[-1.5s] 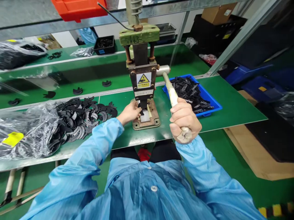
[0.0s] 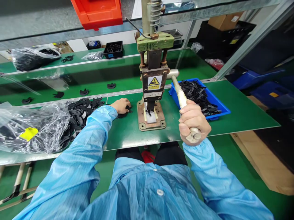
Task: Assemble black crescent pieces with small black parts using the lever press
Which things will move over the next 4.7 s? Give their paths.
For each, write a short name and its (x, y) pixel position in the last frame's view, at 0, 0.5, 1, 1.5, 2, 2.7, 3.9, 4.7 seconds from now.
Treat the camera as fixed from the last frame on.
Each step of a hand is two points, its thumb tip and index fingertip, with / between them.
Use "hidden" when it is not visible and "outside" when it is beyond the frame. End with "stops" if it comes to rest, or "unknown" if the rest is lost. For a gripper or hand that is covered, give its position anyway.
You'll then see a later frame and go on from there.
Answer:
cream press lever handle: (182, 100) (183, 101) (182, 101) (182, 100) (182, 100) (218, 50) (214, 58) (214, 58)
black crescent piece: (127, 111) (127, 111) (129, 105) (143, 110) (143, 111) (140, 116) (142, 129) (146, 133)
small black part: (149, 112) (149, 112) (149, 112) (149, 112) (149, 112) (142, 115) hidden hidden
left hand: (128, 111)/(131, 107) (128, 114)/(130, 109) (132, 105)/(128, 106) (147, 109)/(142, 109) (148, 109)/(142, 110) (143, 111)/(137, 115) (141, 134)/(135, 134) (147, 130)/(140, 137)
right hand: (178, 124)/(183, 127) (178, 124)/(183, 127) (177, 124)/(182, 127) (178, 124)/(182, 127) (178, 124)/(182, 127) (203, 89)/(233, 50) (146, 138)/(143, 135) (148, 138)/(147, 138)

